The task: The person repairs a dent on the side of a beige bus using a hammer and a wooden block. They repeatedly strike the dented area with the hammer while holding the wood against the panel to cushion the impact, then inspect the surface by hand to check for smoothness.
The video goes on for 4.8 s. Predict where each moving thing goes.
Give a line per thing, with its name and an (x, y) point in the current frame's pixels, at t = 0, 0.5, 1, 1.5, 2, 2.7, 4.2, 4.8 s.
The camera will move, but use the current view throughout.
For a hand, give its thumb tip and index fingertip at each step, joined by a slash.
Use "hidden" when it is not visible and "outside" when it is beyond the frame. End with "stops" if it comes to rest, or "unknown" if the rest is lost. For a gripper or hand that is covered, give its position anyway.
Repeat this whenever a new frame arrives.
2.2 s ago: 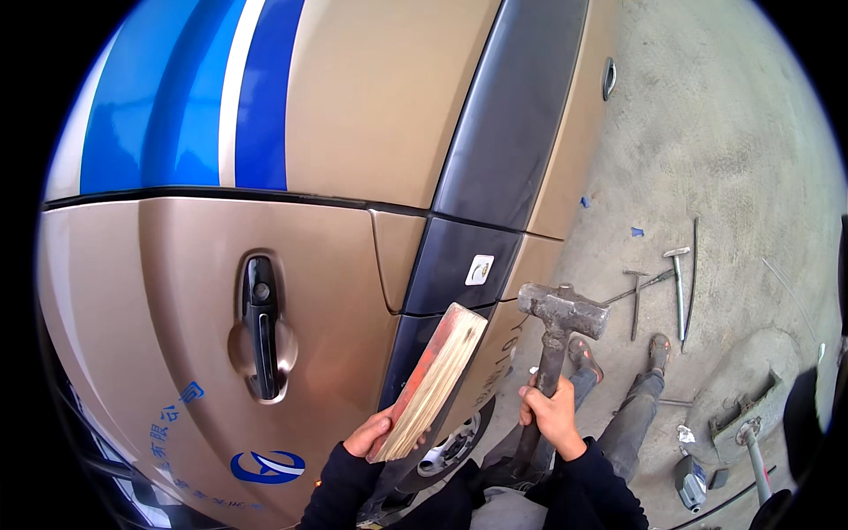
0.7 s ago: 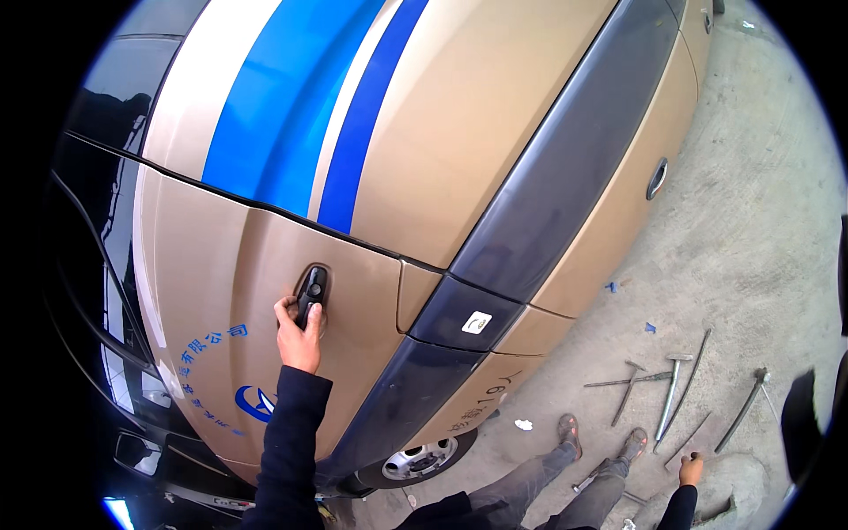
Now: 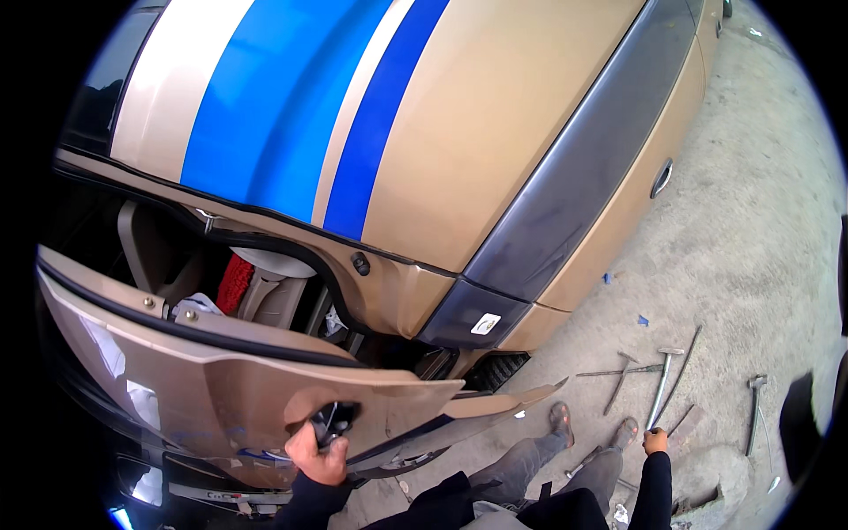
beige bus door: (272, 411) (263, 337) (259, 332) (268, 330) (268, 330) (268, 330) (261, 336) (247, 345)
left hand: (346, 431)/(327, 417) (319, 322)/(307, 334) (307, 325)/(316, 335) (318, 341)/(317, 331) (329, 352)/(317, 331) (320, 342)/(312, 326) (330, 342)/(316, 337) (306, 333)/(299, 327)
right hand: (646, 431)/(648, 430) (585, 395)/(586, 392) (265, 289)/(268, 219) (390, 280)/(443, 242) (345, 197)/(408, 144) (323, 200)/(361, 158) (627, 415)/(625, 424) (638, 422)/(647, 418)

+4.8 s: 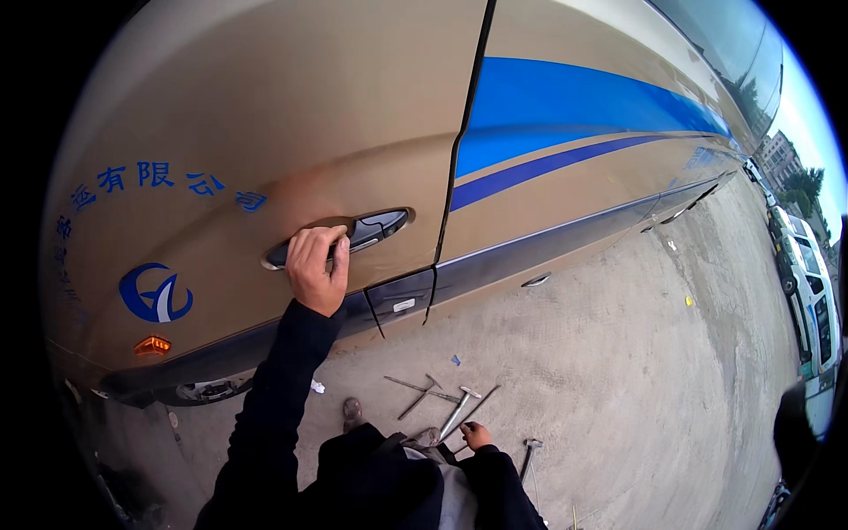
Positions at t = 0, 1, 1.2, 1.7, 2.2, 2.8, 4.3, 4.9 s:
beige bus door: (285, 212) (306, 212) (303, 223) stops
left hand: (352, 242)/(350, 232) (336, 243)/(330, 244) (392, 255)/(347, 256) (466, 198)/(419, 222) (440, 229)/(407, 258) (441, 254)/(409, 278) (518, 365)/(512, 368) (558, 430)/(558, 433)
right hand: (466, 426)/(470, 427) (527, 389)/(530, 389) (546, 328)/(544, 332) (571, 293)/(567, 292) (569, 270)/(565, 270) (555, 283)/(551, 282) (577, 314)/(574, 311) (548, 335)/(543, 330)

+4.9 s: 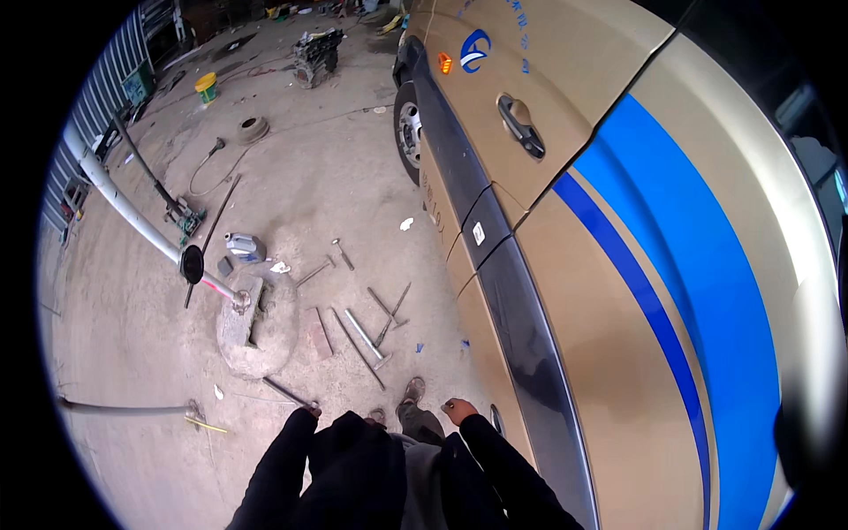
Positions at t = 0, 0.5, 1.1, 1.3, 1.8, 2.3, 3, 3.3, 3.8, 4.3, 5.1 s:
wooden block: (318, 334) (318, 334) (318, 334) (318, 334) (324, 338) (334, 351) (382, 244) (424, 250) (465, 226) (454, 189) (542, 200)
hammer with silver pipe handle: (366, 337) (366, 337) (366, 337) (366, 337) (370, 339) (386, 366) (410, 355) (437, 375) (439, 355) (399, 326) (495, 275)
left hand: (328, 411)/(325, 413) (347, 432)/(345, 433) (330, 386)/(312, 385) (334, 361)/(314, 361) (339, 357)/(320, 358) (337, 367)/(324, 372) (373, 287)/(377, 273) (412, 282)/(423, 274) (431, 256)/(443, 230) (429, 218)/(441, 204) (518, 226)/(521, 210)
right hand: (442, 409)/(448, 409) (437, 399)/(443, 399) (397, 367)/(402, 367) (378, 355)/(385, 352) (373, 347)/(377, 344) (388, 364)/(384, 367) (402, 364)/(405, 371) (427, 398)/(432, 406) (422, 374)/(423, 385) (375, 330)/(376, 342) (496, 309)/(511, 300)

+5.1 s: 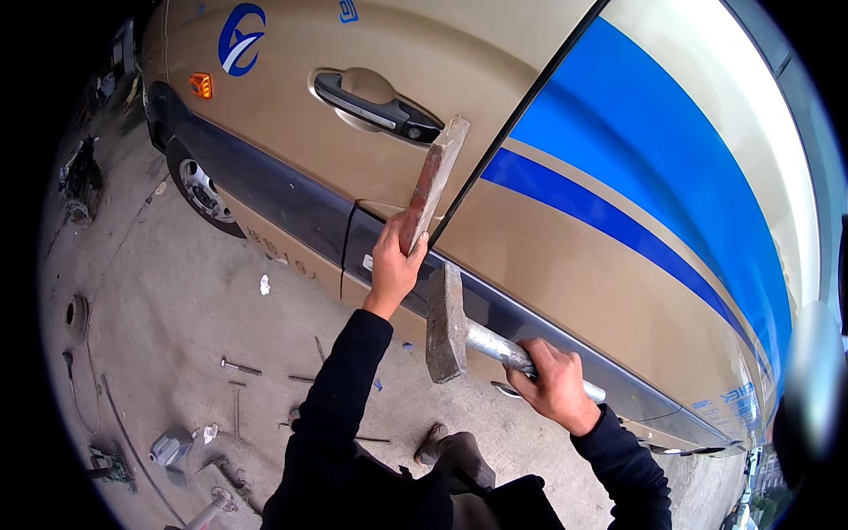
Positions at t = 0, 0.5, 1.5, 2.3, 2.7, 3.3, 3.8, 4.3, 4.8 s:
wooden block: (435, 185) (456, 172) (456, 172) (376, 194) (433, 170) (454, 163) (447, 168) (357, 395) (375, 427)
hammer with silver pipe handle: (506, 354) (498, 276) (502, 281) (490, 376) (496, 360) (493, 280) (482, 287) (462, 414) (420, 467)
left hand: (423, 236)/(412, 214) (429, 238)/(421, 214) (430, 234)/(424, 210) (392, 242)/(380, 223) (423, 223)/(413, 199) (429, 224)/(422, 206) (428, 229)/(419, 211) (345, 423)/(340, 415) (377, 434)/(381, 438)
right hand: (511, 368)/(520, 348) (506, 301)/(518, 284) (510, 299)/(522, 283) (502, 386)/(516, 371) (508, 374)/(524, 358) (506, 304)/(521, 284) (501, 301)/(517, 288) (461, 440)/(473, 443) (412, 456)/(404, 464)

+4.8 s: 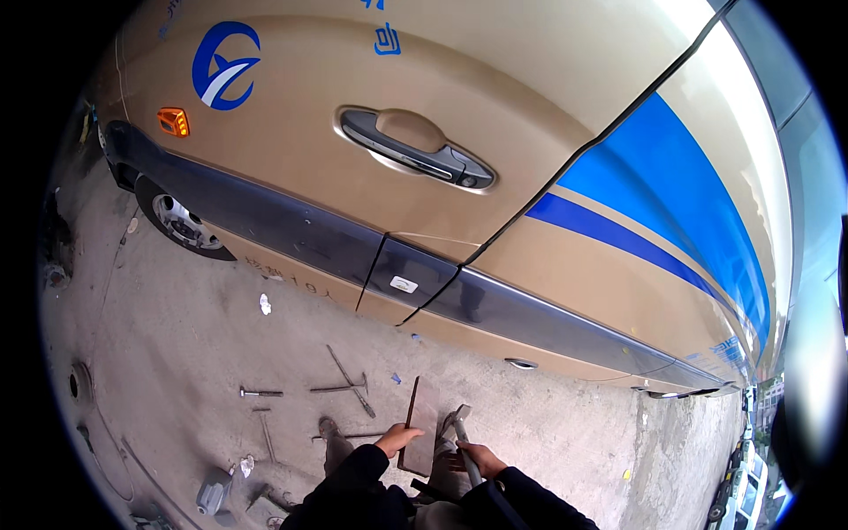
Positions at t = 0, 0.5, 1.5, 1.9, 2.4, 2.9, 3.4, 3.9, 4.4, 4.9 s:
wooden block: (420, 425) (430, 459) (444, 477) (435, 478) (432, 491) (432, 488) (429, 488) (427, 490) (436, 479) (436, 482)
hammer with silver pipe handle: (466, 450) (443, 480) (464, 474) (451, 475) (449, 487) (446, 481) (439, 481) (436, 482) (442, 469) (439, 474)
left hand: (422, 432)/(425, 433) (494, 301)/(495, 246) (503, 246)/(482, 206) (459, 264)/(433, 229) (466, 258)/(437, 226) (464, 259)/(445, 228) (444, 208)/(444, 169) (418, 125)/(381, 112) (418, 141)/(385, 122) (401, 161)/(382, 133)
right hand: (458, 443)/(452, 451) (441, 463)/(430, 467) (456, 486)/(453, 494) (446, 483)/(443, 492) (440, 497)/(438, 503) (437, 488)/(437, 496) (432, 488)/(444, 490) (428, 488)/(437, 490) (440, 476)/(446, 475) (440, 480)/(444, 479)

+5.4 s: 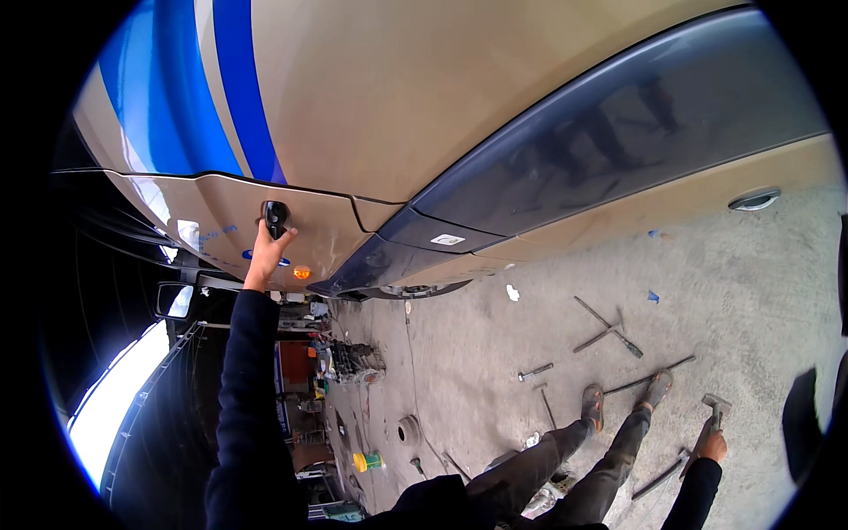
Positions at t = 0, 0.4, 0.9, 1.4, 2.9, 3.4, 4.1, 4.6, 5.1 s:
wooden block: (701, 441) (712, 437) (716, 412) hidden (708, 422) (708, 422) (708, 422) hidden hidden
hammer with silver pipe handle: (716, 425) (726, 422) (703, 409) (684, 417) stops
left hand: (292, 230)/(280, 220) (291, 229)/(280, 222) (296, 229)/(281, 220) (312, 223)/(291, 220) (274, 257)/(278, 219) (294, 252)/(282, 223) (381, 269)/(372, 253) (402, 249)/(405, 239) (440, 241)/(451, 233)
right hand: (714, 435)/(716, 435) (721, 449)/(725, 446) (681, 426)/(687, 420) (679, 437)/(684, 435) (492, 361)/(505, 361) (458, 373)/(467, 378) (435, 374)/(441, 376) (424, 369)/(428, 371) (420, 354)/(423, 354)

